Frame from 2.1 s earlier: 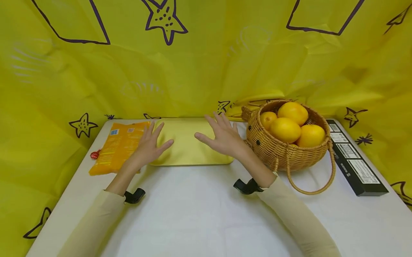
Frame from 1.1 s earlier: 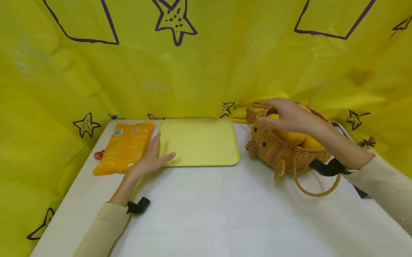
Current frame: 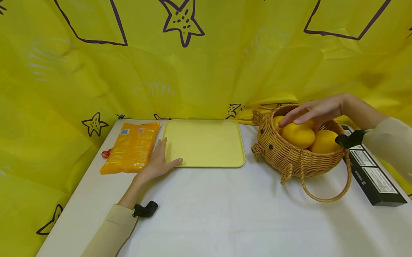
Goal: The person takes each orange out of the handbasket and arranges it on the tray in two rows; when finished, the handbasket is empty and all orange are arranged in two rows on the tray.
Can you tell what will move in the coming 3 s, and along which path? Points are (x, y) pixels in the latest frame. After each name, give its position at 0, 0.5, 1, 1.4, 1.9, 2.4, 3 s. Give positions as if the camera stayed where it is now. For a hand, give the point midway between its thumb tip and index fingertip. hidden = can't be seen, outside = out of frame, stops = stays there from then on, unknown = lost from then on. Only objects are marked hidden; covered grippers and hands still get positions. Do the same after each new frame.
orange: (298, 135) (299, 135) (299, 135) (299, 135) (300, 136) (297, 134) (301, 112)
right hand: (291, 124) (287, 135) (287, 137) (290, 138) (291, 139) (289, 135) (299, 108)

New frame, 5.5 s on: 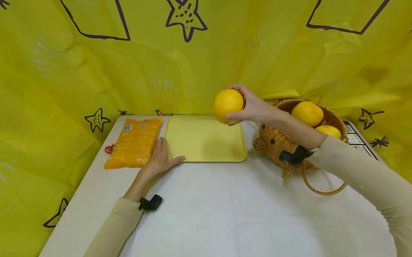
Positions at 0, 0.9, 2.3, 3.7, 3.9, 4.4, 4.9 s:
orange: (229, 106) (202, 103) (175, 114) (174, 117) stops
right hand: (229, 102) (200, 101) (174, 110) (222, 155) (249, 150) (261, 144) (271, 137)

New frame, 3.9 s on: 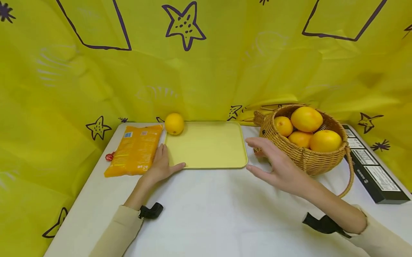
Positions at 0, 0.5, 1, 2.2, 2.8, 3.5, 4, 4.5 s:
right hand: (250, 156) (262, 150) (271, 143) (299, 106) (301, 111) (302, 116) (298, 118) (293, 121)

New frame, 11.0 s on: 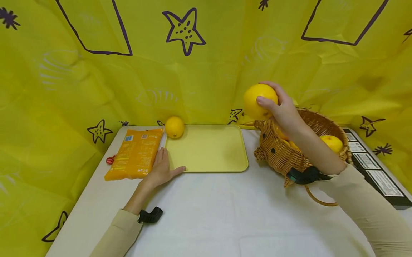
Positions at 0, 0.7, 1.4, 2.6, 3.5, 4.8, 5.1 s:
orange: (260, 101) (233, 112) (217, 115) (199, 118) (197, 125) (192, 128) (191, 128)
right hand: (262, 90) (233, 102) (216, 108) (196, 113) (193, 120) (187, 124) (186, 125)

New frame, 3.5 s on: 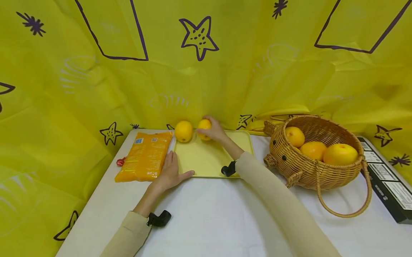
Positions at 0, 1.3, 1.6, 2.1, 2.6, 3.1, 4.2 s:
right hand: (202, 124) (196, 128) (196, 129) (198, 127) (203, 126) (241, 164) (262, 159)

